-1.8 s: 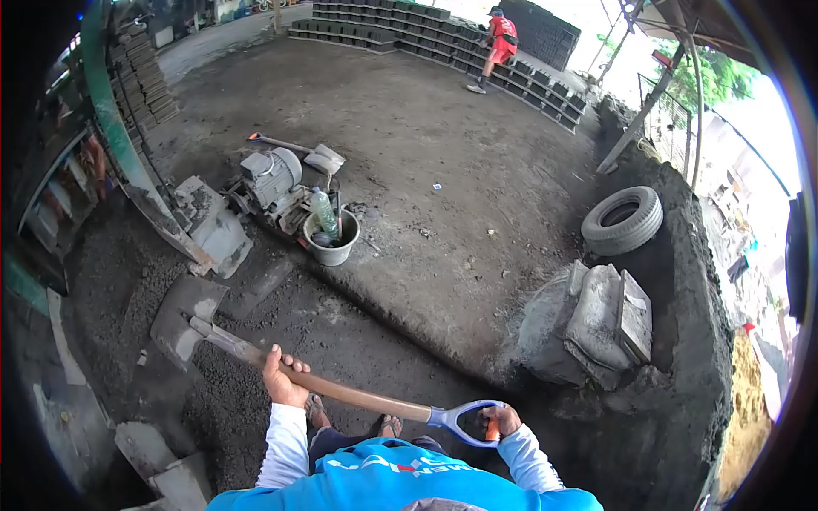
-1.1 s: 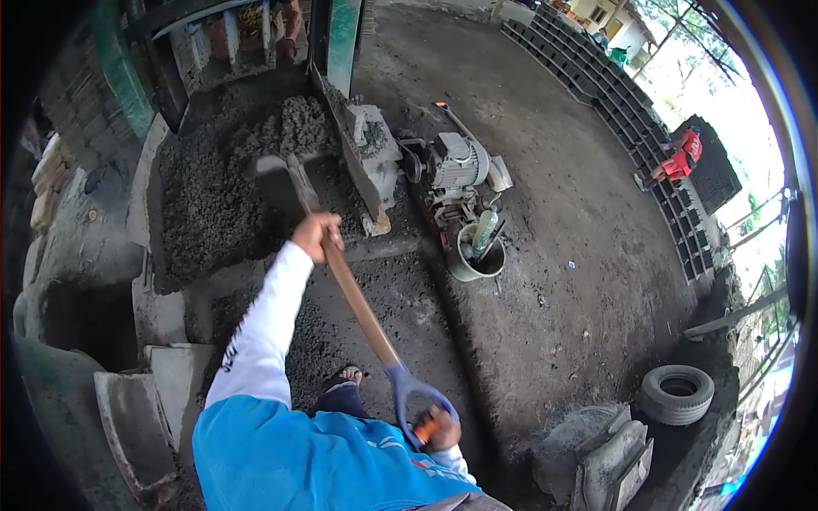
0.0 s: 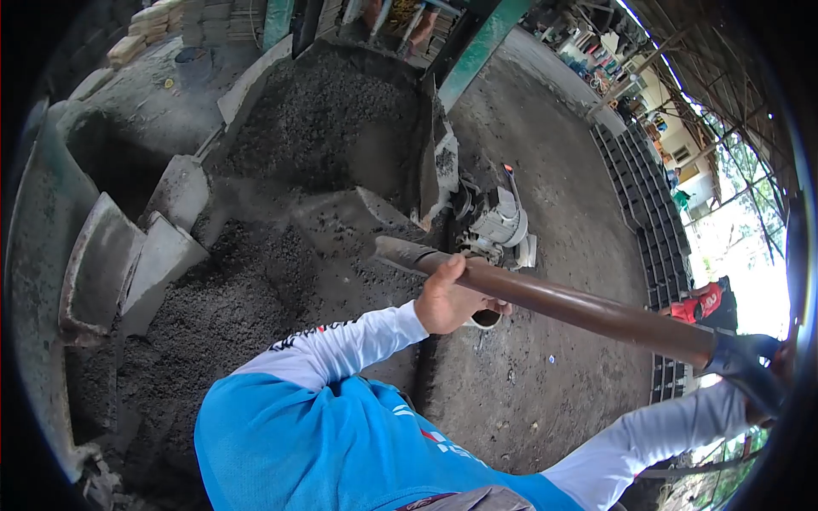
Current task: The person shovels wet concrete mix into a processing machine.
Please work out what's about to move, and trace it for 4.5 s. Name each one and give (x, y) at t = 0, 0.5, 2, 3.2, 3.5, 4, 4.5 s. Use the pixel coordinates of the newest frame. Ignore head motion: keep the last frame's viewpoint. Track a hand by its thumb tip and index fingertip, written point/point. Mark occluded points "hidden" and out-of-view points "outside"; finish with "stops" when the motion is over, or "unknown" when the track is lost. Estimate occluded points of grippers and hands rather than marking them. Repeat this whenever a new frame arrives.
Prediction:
shovel with wooden shaft and blue D-handle: (511, 289) (403, 135) (377, 263) outside outside outside (236, 484)
left hand: (447, 249)/(503, 270) (355, 109)/(367, 123) (400, 264)/(394, 270) outside outside outside outside

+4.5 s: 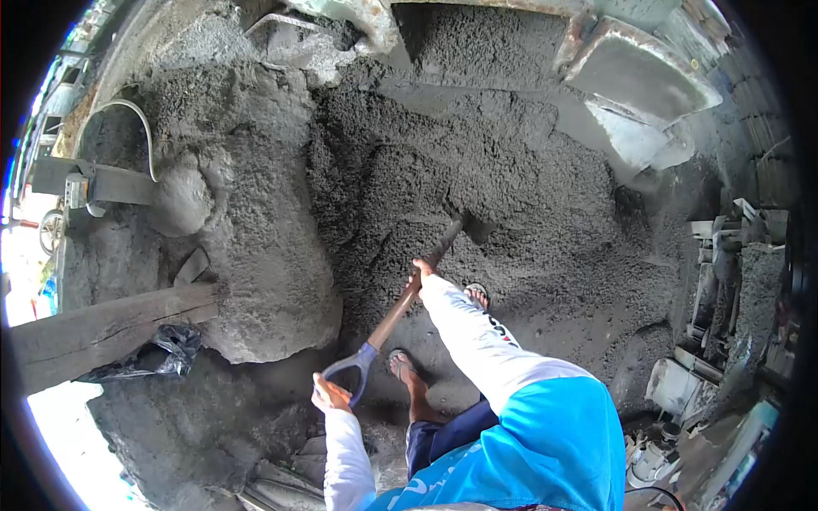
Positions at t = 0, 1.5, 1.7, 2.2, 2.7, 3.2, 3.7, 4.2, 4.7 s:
shovel with wooden shaft and blue D-handle: (415, 284) (382, 377) (347, 385) (428, 299) (645, 317) (748, 403) (409, 458) (434, 135) (327, 335)
left hand: (313, 375)/(331, 389) (309, 476)/(313, 474) (284, 444)/(295, 446) (309, 373)/(325, 389) (419, 329)/(435, 349) (608, 495)/(616, 482) outside (428, 482)/(246, 456) outside
right hand: (412, 260)/(413, 272) (367, 377)/(366, 382) (342, 390)/(345, 395) (425, 279)/(426, 287) (659, 294)/(654, 302) (766, 356)/(760, 354) (473, 308)/(473, 304) (437, 103)/(437, 111) (340, 267)/(350, 266)

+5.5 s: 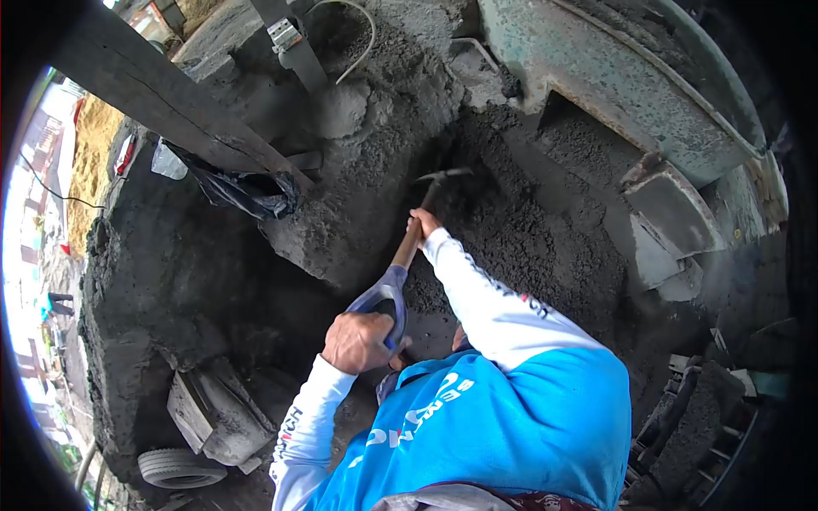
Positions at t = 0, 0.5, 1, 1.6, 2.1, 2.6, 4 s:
shovel with wooden shaft and blue D-handle: (414, 233) (505, 133) (496, 190) (479, 151) (428, 241) (386, 346) (587, 342)
left hand: (404, 342)/(377, 335) (515, 256)/(463, 200) (481, 336)/(454, 321) (482, 205)/(454, 186) (395, 367)/(374, 359) (303, 420)/(313, 430) (452, 294)/(452, 315)
right hand: (413, 211)/(413, 214) (498, 118)/(494, 123) (495, 161)/(493, 165) (476, 142)/(475, 147) (438, 214)/(440, 220) (382, 334)/(381, 340) (602, 330)/(598, 334)

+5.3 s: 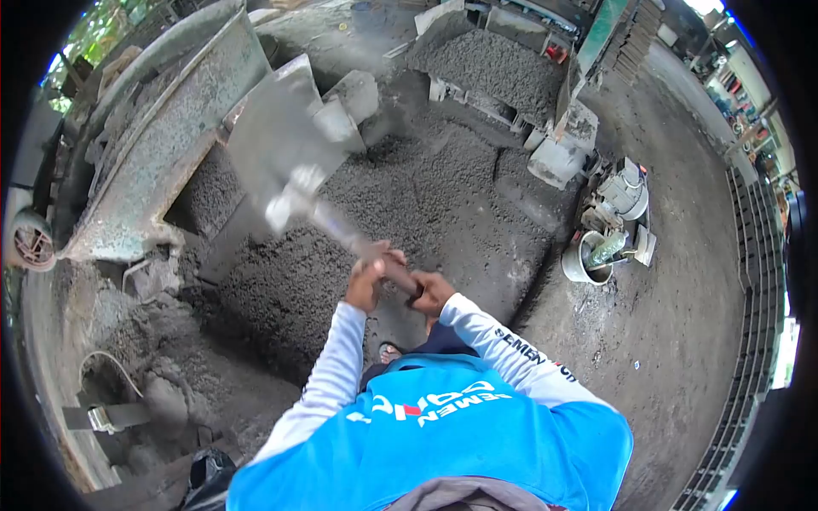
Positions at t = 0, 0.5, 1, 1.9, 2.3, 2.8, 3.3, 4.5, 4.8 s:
shovel with wooden shaft and blue D-handle: (371, 253) (393, 270) (440, 266) (406, 268) (515, 135) (518, 116) (458, 216) (524, 63) (513, 113)
left hand: (376, 264)/(382, 261) (349, 259)/(351, 264) (444, 250)/(449, 256) (408, 260)/(409, 262) (531, 129)/(524, 136) (529, 106)/(520, 115) (487, 198)/(480, 205) (530, 60)/(525, 62) (531, 98)/(524, 100)
right hand: (412, 301)/(411, 281) (527, 289)/(522, 269) (542, 311)/(545, 312) (499, 324)/(500, 329) (552, 286)/(546, 292) (490, 259)/(494, 251) (478, 365)/(486, 366) (545, 145)/(539, 148) (527, 256)/(523, 257)

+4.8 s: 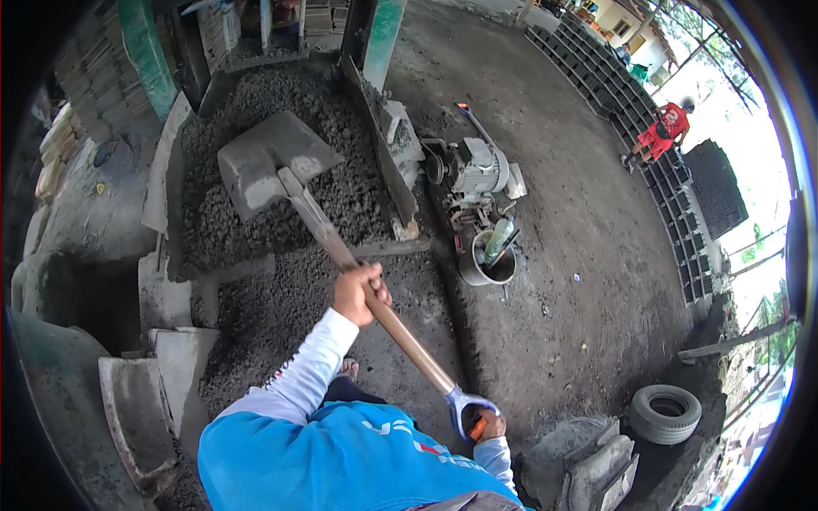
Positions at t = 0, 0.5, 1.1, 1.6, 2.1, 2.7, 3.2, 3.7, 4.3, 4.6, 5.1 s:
shovel with wooden shaft and blue D-handle: (358, 278) (427, 405) (419, 356) (364, 228) (518, 309) (333, 194) (363, 223) (384, 282) (342, 300) (289, 224) (334, 217)
left hand: (376, 265)/(369, 275) (463, 421)/(454, 420) (436, 340)/(426, 346) (356, 167)/(349, 179) (510, 312)/(544, 312) (257, 177)/(298, 166) (339, 175)/(338, 187) (387, 255)/(383, 265) (292, 240)/(291, 254) (252, 171)/(247, 184) (311, 176)/(309, 190)
right hand: (484, 411)/(479, 411) (494, 500)/(490, 501) (503, 486)/(497, 484) (473, 392)/(462, 389) (770, 355)/(770, 348) (732, 215)/(757, 194) (503, 320)/(505, 322) (494, 401)/(494, 403) (519, 360)/(529, 356) (448, 308)/(460, 308) (524, 313)/(522, 313)

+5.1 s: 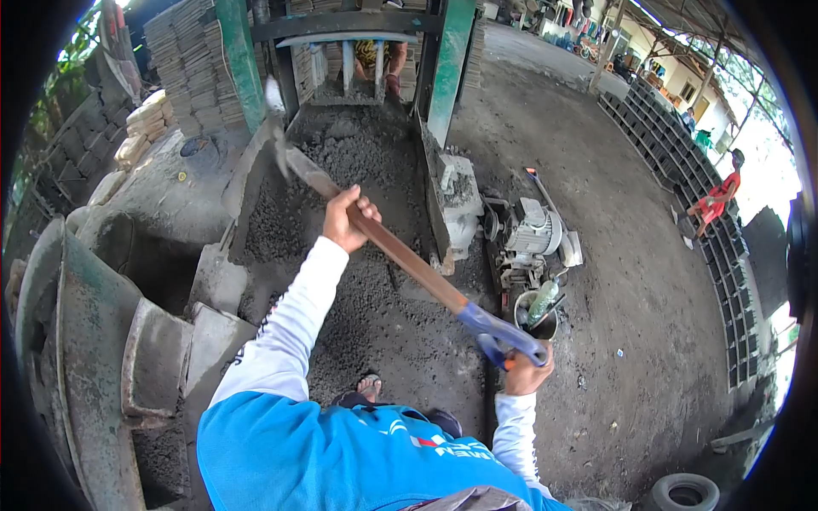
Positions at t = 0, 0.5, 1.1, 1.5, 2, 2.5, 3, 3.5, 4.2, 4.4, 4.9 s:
shovel with wooden shaft and blue D-handle: (367, 224) (423, 430) outside outside outside outside (291, 468) (256, 507) outside outside (320, 488)
left hand: (357, 191)/(354, 202) (358, 421)/(366, 427) outside unknown
right hand: (527, 346)/(526, 347) (555, 371)/(555, 365) (365, 510)/outside outside outside outside (273, 453)/(278, 455) (235, 480)/(243, 477) outside outside (305, 486)/(310, 483)

